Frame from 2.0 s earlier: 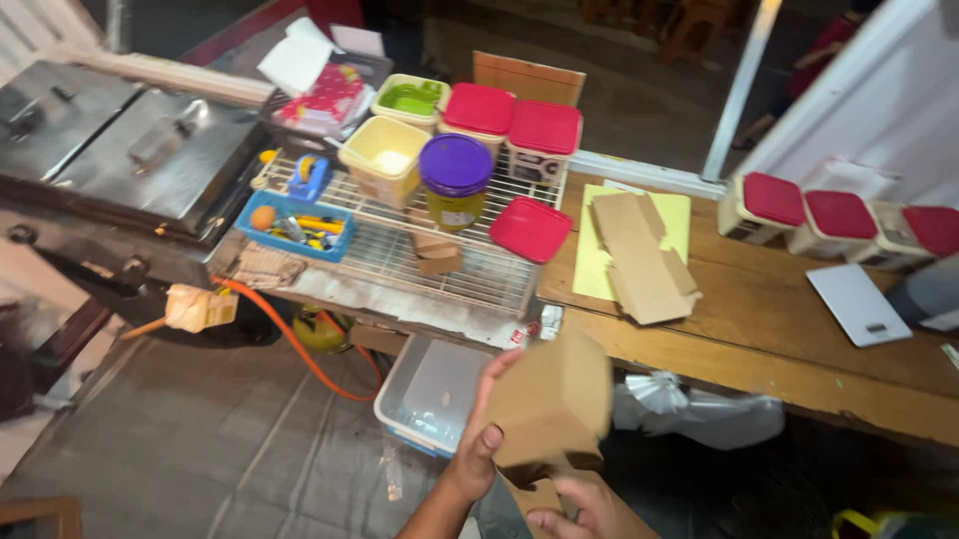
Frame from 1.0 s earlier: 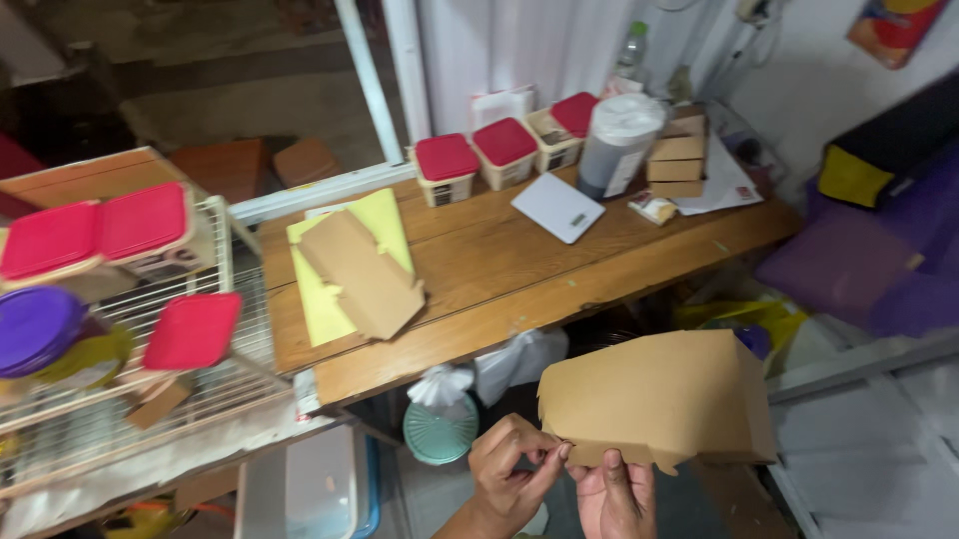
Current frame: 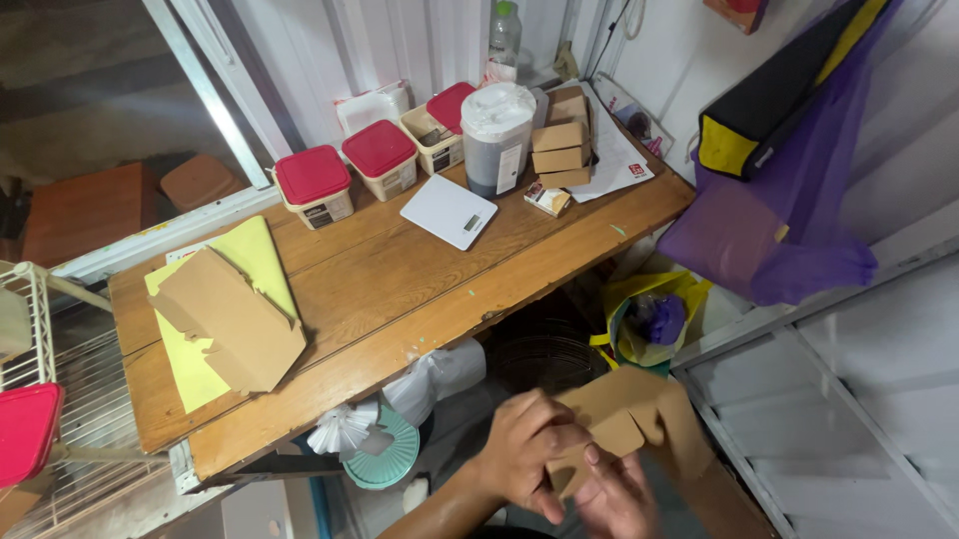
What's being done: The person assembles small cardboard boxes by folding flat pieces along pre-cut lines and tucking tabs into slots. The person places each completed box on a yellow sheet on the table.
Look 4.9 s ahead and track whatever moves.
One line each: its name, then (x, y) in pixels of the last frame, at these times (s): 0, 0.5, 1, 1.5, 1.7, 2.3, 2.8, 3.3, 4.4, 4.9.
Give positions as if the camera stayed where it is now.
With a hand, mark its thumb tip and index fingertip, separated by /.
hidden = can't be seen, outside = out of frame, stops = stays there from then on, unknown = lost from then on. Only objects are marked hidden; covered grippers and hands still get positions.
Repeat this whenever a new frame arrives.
brown cardboard clamshell box: (622, 427) (548, 442) (562, 466) (543, 465) (522, 469) outside outside outside (394, 445) (377, 489)
left hand: (554, 515)/(577, 428) (523, 506)/(526, 475) (517, 519)/(523, 498) (500, 513)/(497, 504) (470, 529)/(471, 517) outside outside outside (358, 498)/(331, 445) (359, 512)/(332, 490)
right hand: (598, 455)/(597, 412) (552, 489)/(535, 482) (558, 489)/(547, 490) (548, 481)/(536, 485) (522, 488)/(514, 492) outside outside (242, 509)/(232, 536) (405, 477)/(416, 470) (381, 499)/(389, 503)

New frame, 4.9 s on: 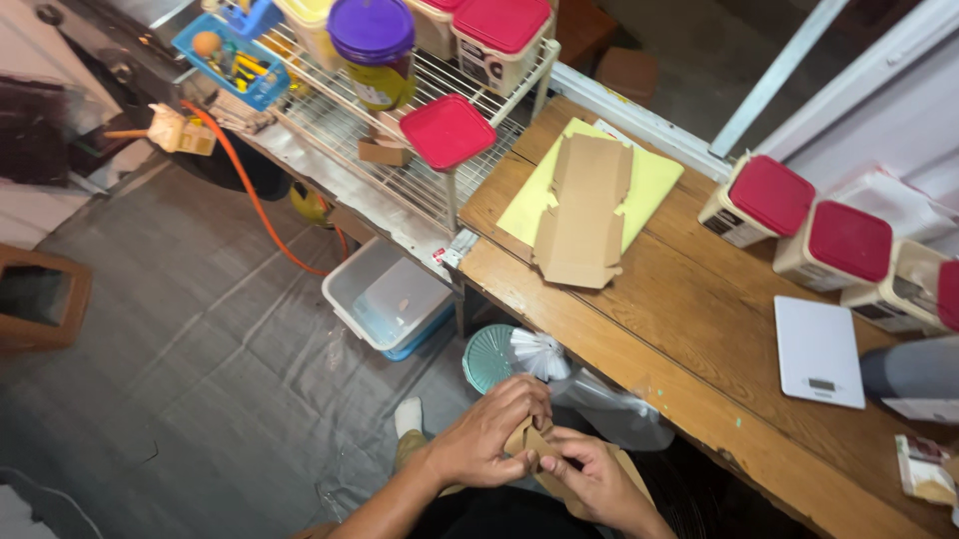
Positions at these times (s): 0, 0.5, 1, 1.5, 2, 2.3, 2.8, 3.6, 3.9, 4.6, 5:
brown cardboard clamshell box: (551, 457) (559, 467) (584, 467) (581, 467) (611, 466) (578, 393) (600, 409) (625, 430) (623, 421) (593, 377) (577, 405)
left hand: (536, 458)/(538, 418) (550, 463)/(534, 427) (585, 476)/(570, 433) (577, 471)/(552, 427) (583, 445)/(564, 407) (584, 464)/(580, 417) (560, 438)/(585, 423) (579, 448)/(608, 425) (593, 456)/(591, 435) (590, 400)/(568, 309) (541, 349)/(578, 364)
right hand: (540, 460)/(534, 462) (559, 471)/(558, 476) (577, 471)/(563, 464) (569, 463)/(559, 461) (572, 461)/(556, 451) (608, 413)/(597, 399) (617, 421)/(618, 389) (650, 437)/(662, 401) (626, 443)/(636, 409) (617, 404)/(597, 370) (574, 415)/(581, 395)

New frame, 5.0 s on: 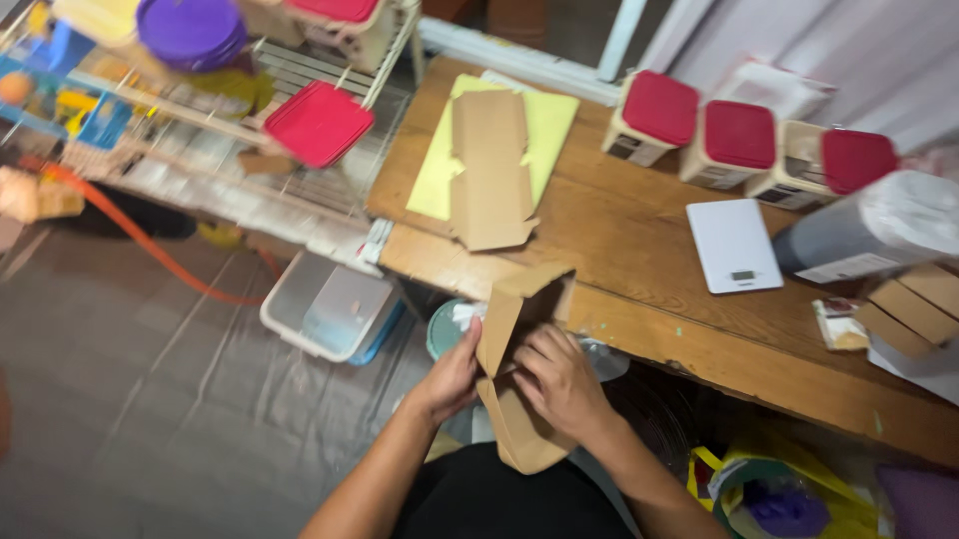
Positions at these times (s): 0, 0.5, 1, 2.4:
brown cardboard clamshell box: (521, 367) (544, 342) (627, 319) (688, 266)
left hand: (474, 323)/(516, 325) (499, 352)/(509, 320) (568, 312)/(585, 293) (693, 256)/(663, 233)
right hand: (519, 379)/(520, 358) (537, 338)/(532, 328) (626, 341)/(624, 329) (711, 315)/(719, 271)

